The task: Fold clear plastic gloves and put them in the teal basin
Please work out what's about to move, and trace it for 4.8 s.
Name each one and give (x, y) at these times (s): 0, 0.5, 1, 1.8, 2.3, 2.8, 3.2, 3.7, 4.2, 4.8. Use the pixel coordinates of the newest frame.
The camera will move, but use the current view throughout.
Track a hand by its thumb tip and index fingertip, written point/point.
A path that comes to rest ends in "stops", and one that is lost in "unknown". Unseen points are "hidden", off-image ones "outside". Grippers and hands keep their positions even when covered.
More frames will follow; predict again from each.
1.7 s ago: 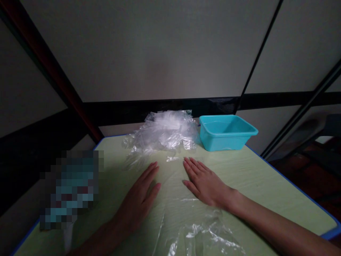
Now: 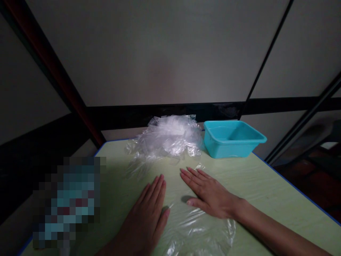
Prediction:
clear plastic glove: (191, 215) (190, 215) (188, 218) (191, 213) (191, 213) (191, 210) (190, 209) (189, 207) (181, 196) (182, 198)
left hand: (166, 209)/(169, 183) (167, 209)/(169, 184) (168, 210)/(168, 184) (170, 202)/(171, 179) stops
right hand: (186, 206)/(180, 175) (193, 184)/(192, 161) (180, 220)/(173, 182) (188, 196)/(182, 170) (197, 182)/(192, 162) (197, 180)/(196, 159) (191, 200)/(185, 171) (192, 199)/(187, 169) (187, 185)/(188, 164) (183, 202)/(175, 179)

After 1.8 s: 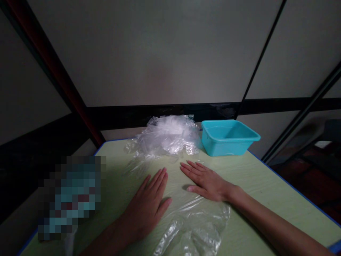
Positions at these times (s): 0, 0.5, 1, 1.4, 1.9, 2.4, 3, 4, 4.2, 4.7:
clear plastic glove: (189, 208) (189, 208) (189, 206) (188, 204) (187, 203) (180, 193) (180, 194) (182, 193) stops
right hand: (187, 192)/(181, 168) (195, 179)/(190, 160) (195, 177)/(194, 157) (189, 196)/(183, 168) (190, 194)/(185, 167) (185, 182)/(186, 162) (182, 198)/(174, 176) (194, 183)/(186, 166) (203, 213)/(185, 195) (195, 216)/(189, 214)

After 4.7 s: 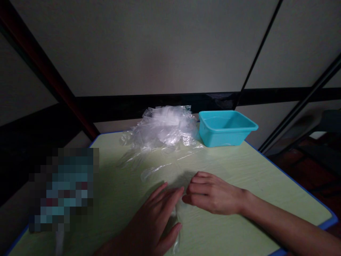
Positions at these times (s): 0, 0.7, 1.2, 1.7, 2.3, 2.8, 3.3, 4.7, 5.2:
clear plastic glove: (178, 181) (179, 182) (179, 182) (179, 183) (179, 186) stops
left hand: (174, 220)/(186, 191) (173, 220)/(185, 194) (173, 217)/(184, 195) (172, 215)/(185, 194) (177, 243)/(194, 226) (187, 250)/(191, 254) unknown
right hand: (190, 204)/(185, 202) (196, 192)/(183, 191) (191, 202)/(180, 194) (197, 189)/(183, 177) (190, 203)/(179, 176) (190, 202)/(178, 176) (189, 195)/(177, 173) (189, 193)/(179, 168) (190, 187)/(182, 163)

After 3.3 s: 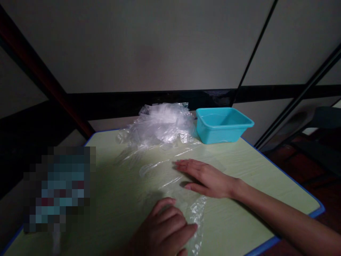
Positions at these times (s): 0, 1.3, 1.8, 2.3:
right hand: (186, 191)/(175, 170) (186, 190)/(177, 165) (188, 183)/(180, 160) (189, 183)/(181, 159)

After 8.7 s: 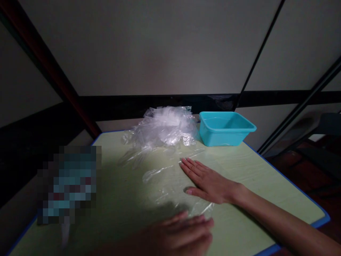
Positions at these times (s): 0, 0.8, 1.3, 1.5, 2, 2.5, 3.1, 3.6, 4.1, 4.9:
clear plastic glove: (181, 188) (182, 194) (185, 193) (184, 193) (180, 199) (180, 199) (183, 197) (183, 197) (182, 197) (180, 195)
left hand: outside/(207, 218) (170, 194)/(167, 171) (170, 195)/(167, 171) (168, 190)/(165, 167) (166, 179)/(162, 161) (169, 189)/(163, 165) (169, 189)/(164, 166) (170, 189)/(164, 166) (170, 189)/(164, 166) (164, 180)/(159, 162)
right hand: (186, 195)/(181, 166) (184, 185)/(182, 160) (193, 176)/(192, 155) (194, 176)/(192, 156) (187, 189)/(184, 163) (186, 191)/(183, 164) (196, 179)/(195, 155) unknown

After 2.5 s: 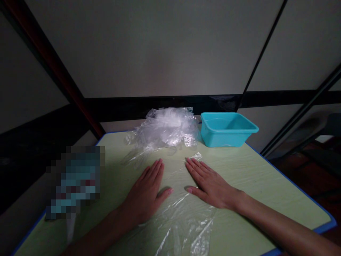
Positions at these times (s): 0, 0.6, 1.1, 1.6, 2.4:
left hand: (170, 189)/(165, 165) (170, 189)/(165, 166) (171, 189)/(166, 167) (171, 189)/(165, 166) (166, 180)/(161, 162)
right hand: (187, 192)/(185, 164) (197, 179)/(196, 156) unknown

